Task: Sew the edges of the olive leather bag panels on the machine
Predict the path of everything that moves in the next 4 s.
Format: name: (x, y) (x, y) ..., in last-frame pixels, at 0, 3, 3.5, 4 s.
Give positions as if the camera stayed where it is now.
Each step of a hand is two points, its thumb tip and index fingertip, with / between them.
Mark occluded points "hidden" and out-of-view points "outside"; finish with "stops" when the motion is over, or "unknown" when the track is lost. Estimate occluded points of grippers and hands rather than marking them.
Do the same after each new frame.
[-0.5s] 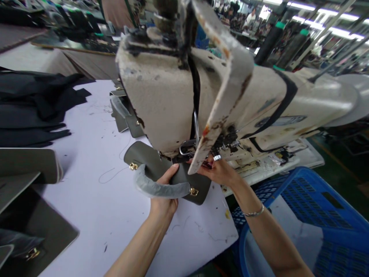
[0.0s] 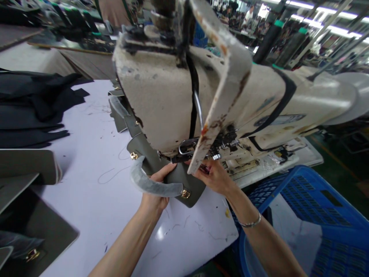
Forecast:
olive leather panel with wrapped handle: (164, 172) (154, 162) (146, 161) (139, 187)
pink thread snips: (204, 168) (187, 174) (187, 174) (194, 174)
right hand: (189, 171)/(183, 163) (172, 165)/(171, 176) (172, 164)/(175, 179) (175, 172)/(178, 183)

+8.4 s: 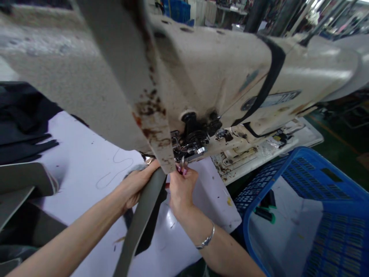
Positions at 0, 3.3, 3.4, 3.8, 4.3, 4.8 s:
olive leather panel with wrapped handle: (144, 212) (152, 155) (152, 155) (152, 155) (152, 155) hidden
olive leather panel with wrapped handle: (12, 205) outside outside (118, 220) (135, 217) (131, 188)
pink thread snips: hidden hidden (233, 186) (212, 188) (179, 190) (188, 180)
left hand: (166, 163)/(165, 167) outside/(16, 204) outside/(12, 207) (121, 191)/(124, 173) (99, 202)/(103, 192) (139, 180)/(133, 173)

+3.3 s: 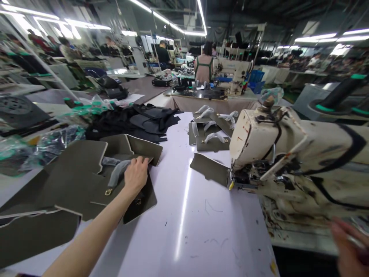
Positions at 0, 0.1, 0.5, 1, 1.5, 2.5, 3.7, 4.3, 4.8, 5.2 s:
olive leather panel with wrapped handle: (120, 165) (120, 165) (201, 194) (210, 198) (214, 180) (219, 158) (212, 157) (200, 160) (197, 180) (204, 184)
pink thread snips: hidden (289, 236) (264, 221) (234, 204) (243, 199) (240, 190) (234, 189) (241, 190) (240, 196) (244, 191)
left hand: (145, 165)/(149, 162) (145, 165)/(150, 162) (196, 181)/(199, 171) (186, 180)/(184, 176) (207, 180)/(202, 174) (218, 151)/(213, 149) (211, 152)/(205, 150) (199, 171)/(194, 163) unknown

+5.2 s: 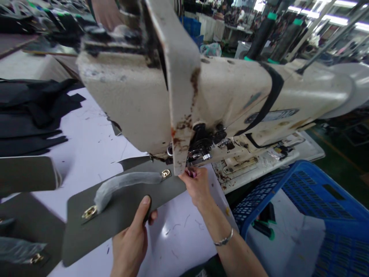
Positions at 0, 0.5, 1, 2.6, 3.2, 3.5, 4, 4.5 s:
olive leather panel with wrapped handle: hidden (141, 162) (135, 149) (106, 114) stops
olive leather panel with wrapped handle: (121, 202) (132, 203) (132, 203) (150, 194) stops
pink thread snips: (191, 172) (186, 184) (154, 174) (191, 182) (201, 173) (199, 176) (202, 173) (197, 182)
right hand: (178, 170)/(190, 182) (169, 180)/(169, 183) (156, 164)/(143, 169) (177, 180)/(181, 190) (183, 179)/(182, 179) (182, 180)/(180, 177) (182, 180)/(184, 181) (182, 183)/(183, 196)

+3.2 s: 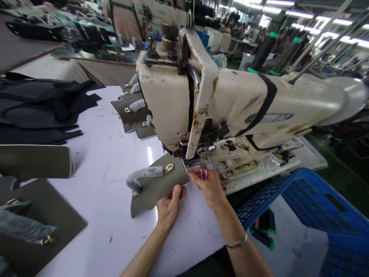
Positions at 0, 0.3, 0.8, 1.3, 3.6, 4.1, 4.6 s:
olive leather panel with wrapped handle: (157, 183) (157, 184) (158, 184) (157, 184) (139, 171) (131, 180) (163, 203)
pink thread snips: (204, 170) (201, 172) (205, 170) (199, 179) (187, 173) (186, 172) (191, 170)
left hand: (179, 185)/(182, 197) (179, 184)/(182, 196) (180, 183)/(183, 188) (183, 188)/(187, 205) unknown
right hand: (187, 174)/(185, 174) (185, 175)/(184, 172) (186, 174)/(187, 176) (185, 178)/(185, 191) (174, 160)/(170, 172) (175, 158)/(170, 168) (177, 163)/(179, 175)

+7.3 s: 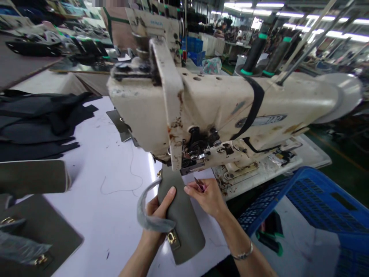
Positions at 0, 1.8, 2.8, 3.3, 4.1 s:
olive leather panel with wrapped handle: (178, 215) (174, 194) (154, 185) (154, 183) (157, 184)
pink thread snips: (201, 185) (198, 171) (192, 171) stops
left hand: (177, 188)/(177, 189) (175, 166)/(171, 165) unknown
right hand: (185, 189)/(184, 194) (181, 167)/(188, 178) (176, 169)/(176, 178) stops

